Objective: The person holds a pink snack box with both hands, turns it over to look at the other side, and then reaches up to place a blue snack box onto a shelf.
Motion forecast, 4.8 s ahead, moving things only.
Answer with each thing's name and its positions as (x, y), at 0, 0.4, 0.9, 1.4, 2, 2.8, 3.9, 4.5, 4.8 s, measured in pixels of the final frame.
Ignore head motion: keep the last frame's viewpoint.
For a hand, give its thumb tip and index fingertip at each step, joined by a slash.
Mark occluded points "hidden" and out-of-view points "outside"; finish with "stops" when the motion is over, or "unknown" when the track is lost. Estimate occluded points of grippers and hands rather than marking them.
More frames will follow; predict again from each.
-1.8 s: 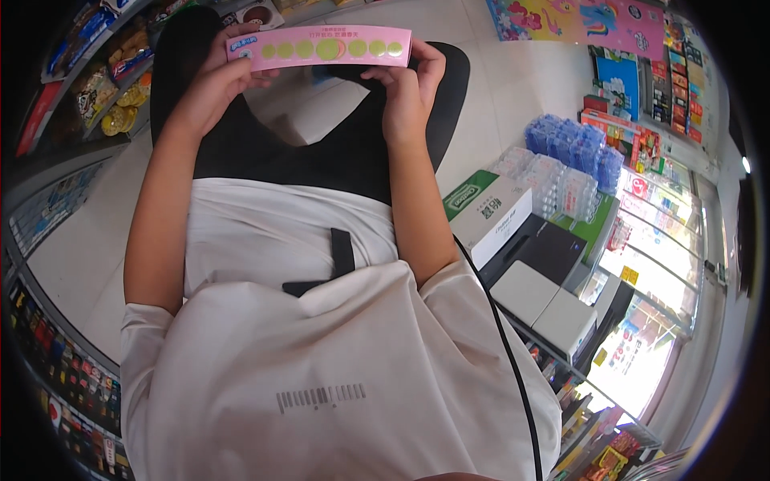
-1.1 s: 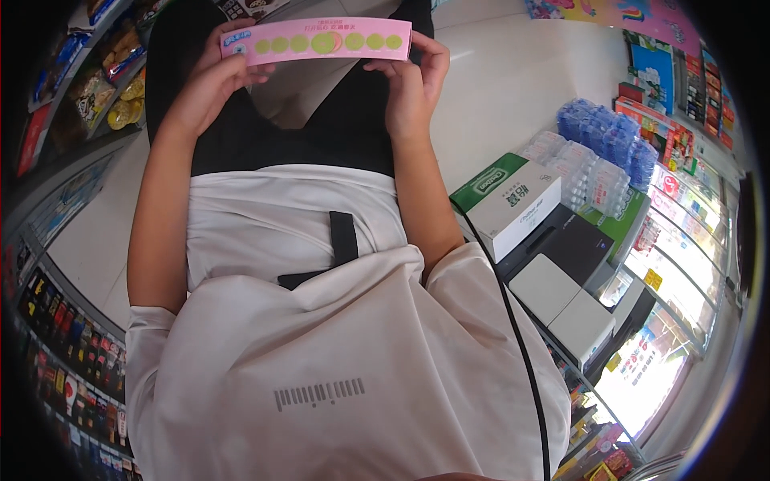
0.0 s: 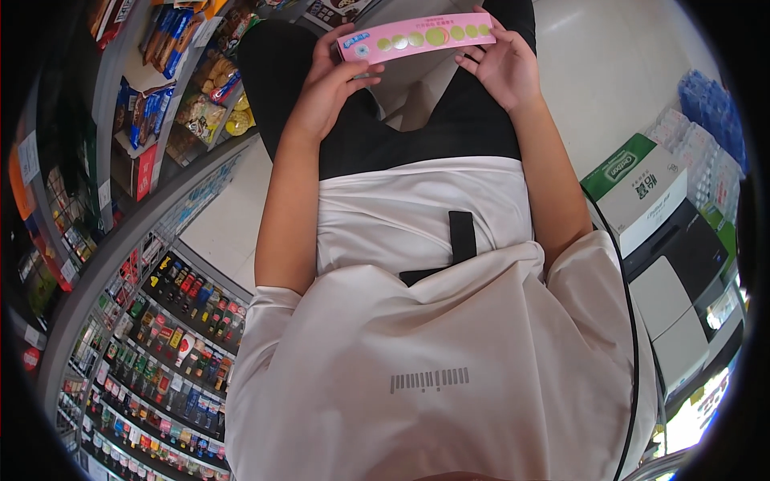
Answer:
pink snack box: (416, 36) (416, 41) (422, 47) (419, 77) (383, 59) (373, 45) (389, 42) (385, 45) (388, 36)
left hand: (362, 64)/(353, 28) (365, 76)/(361, 29) (352, 51)/(357, 43) (412, 86)/(404, 63) (387, 76)/(378, 40) (358, 51)/(357, 34) (321, 41)/(329, 25) (316, 33)/(340, 20) (333, 37)/(344, 30)
right hand: (497, 30)/(480, 16) (488, 26)/(464, 21) (491, 22)/(468, 14) (456, 38)/(435, 33) (418, 98)/(408, 75) (447, 40)/(429, 31) (452, 52)/(446, 16) (458, 43)/(443, 15) (455, 33)/(442, 27)

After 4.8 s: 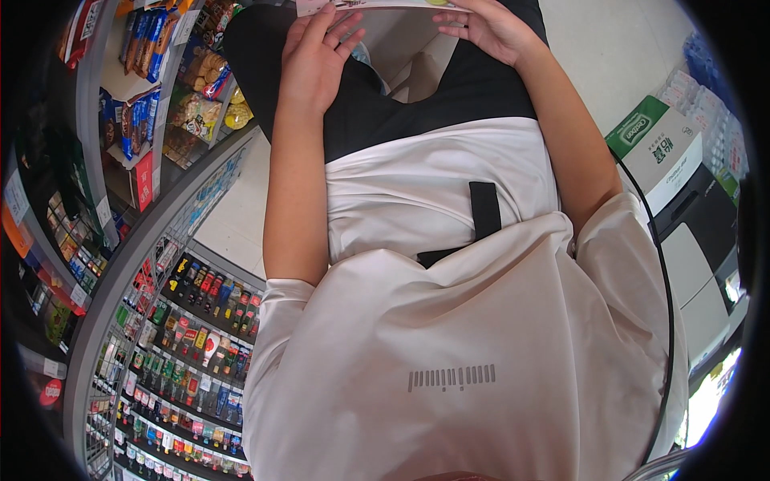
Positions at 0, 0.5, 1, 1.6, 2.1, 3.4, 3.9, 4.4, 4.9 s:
pink snack box: (383, 4) (391, 6) (391, 5) (406, 5) (411, 10) (420, 10) (418, 6) (413, 6) (407, 14)
left hand: (322, 11)/(333, 3) (336, 16)/(340, 8) (339, 12)/(352, 5) (310, 1)/(362, 5) (311, 1)/(367, 10) (338, 19)/(388, 29) (344, 16)/(377, 22) (353, 13)/(368, 17) (308, 3)/outside
right hand: outside (447, 3)/outside outside outside outside outside outside outside outside

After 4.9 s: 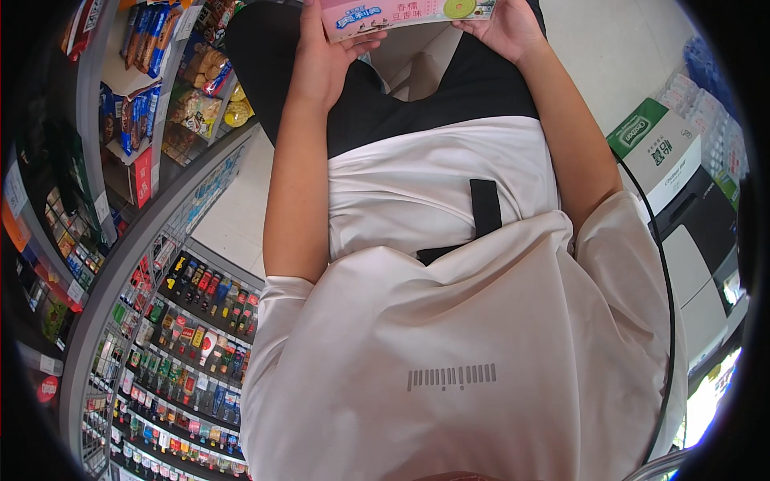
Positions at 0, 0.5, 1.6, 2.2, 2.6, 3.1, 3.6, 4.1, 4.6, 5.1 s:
pink snack box: (409, 13) (412, 12) (408, 13) (411, 15) (408, 10) (358, 25) (393, 24) (413, 4) outside outside
left hand: (310, 0)/outside (320, 1)/outside (321, 5)/(369, 3) (331, 9)/(378, 12) (378, 16)/outside (374, 25)/outside (407, 39)/outside (406, 41)/(372, 1) (375, 8)/(351, 1) (385, 22)/(351, 7)
right hand: outside outside outside outside outside outside/(415, 16) (422, 36)/(397, 6) outside outside outside

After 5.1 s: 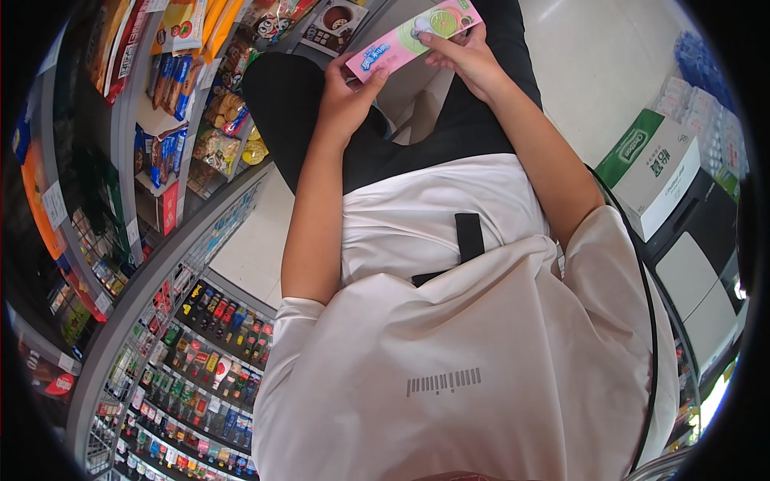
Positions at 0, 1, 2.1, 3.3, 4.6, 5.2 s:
pink snack box: (413, 38) (403, 40) (402, 49) (353, 45) (385, 31) (389, 30)
left hand: (383, 73)/(353, 58) (356, 59)/(346, 55) (377, 87)/(354, 63) (351, 90)/(319, 71) (334, 72)/(372, 71) (338, 70)/(370, 68)
right hand: (425, 38)/(445, 24) (442, 27)/(454, 19) (436, 60)/(454, 13) (365, 85)/(341, 54) (348, 19)/(384, 23) (351, 18)/(388, 20)

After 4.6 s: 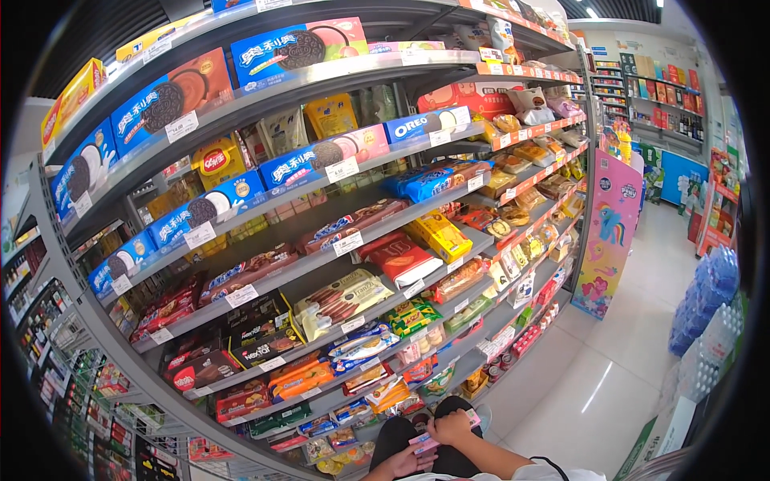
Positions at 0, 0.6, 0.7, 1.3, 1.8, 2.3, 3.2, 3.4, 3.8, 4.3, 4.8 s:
pink snack box: (443, 432) (445, 431) (444, 431) (445, 431) (445, 430) (445, 431) (445, 432) (446, 432) (448, 434) (449, 439) (484, 307)
left hand: (417, 442)/(431, 447) (418, 442)/(431, 446) (417, 443)/(430, 447) (417, 443)/(429, 446) (417, 444)/(428, 447) (418, 445)/(428, 447) (424, 447)/(434, 449) (423, 444)/(435, 450) (424, 446)/(433, 448) (429, 455)/(438, 449) (429, 451)/(436, 445)
right hand: (431, 423)/(444, 428) (432, 423)/(446, 428) (432, 424)/(446, 428) (432, 424)/(446, 428) (432, 424)/(446, 428) (433, 424)/(447, 428) (433, 424)/(447, 428) (433, 424)/(447, 428) (432, 430)/(446, 430) (454, 446)/(454, 432) (496, 328)/(503, 305)

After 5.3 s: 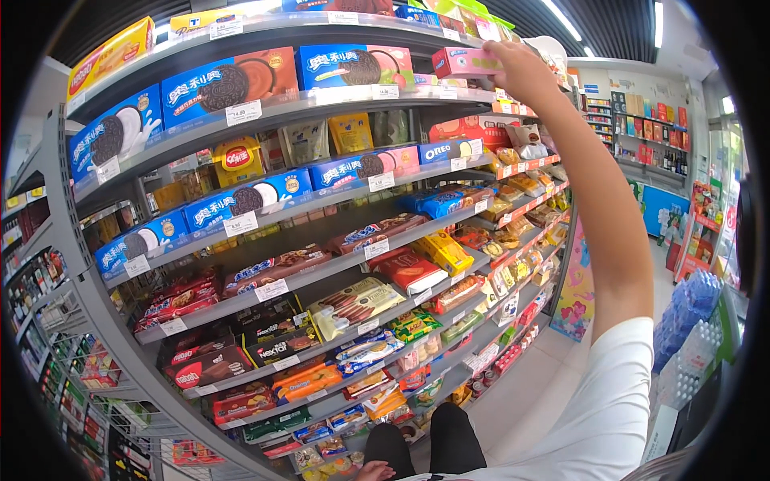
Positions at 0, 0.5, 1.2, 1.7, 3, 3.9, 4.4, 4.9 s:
pink snack box: (467, 63) (441, 67) (442, 78) stops
left hand: (388, 462)/(392, 458) (381, 460)/(386, 458) (376, 461)/(381, 458) (376, 460)/(382, 458) (375, 460)/(380, 458) (373, 459)/(379, 457) stops
right hand: (492, 71)/(486, 45) (467, 76)/(458, 57) (450, 73)/(435, 63) (421, 3)/outside (412, 5)/outside (414, 7)/(429, 0) (420, 7)/outside (431, 13)/outside

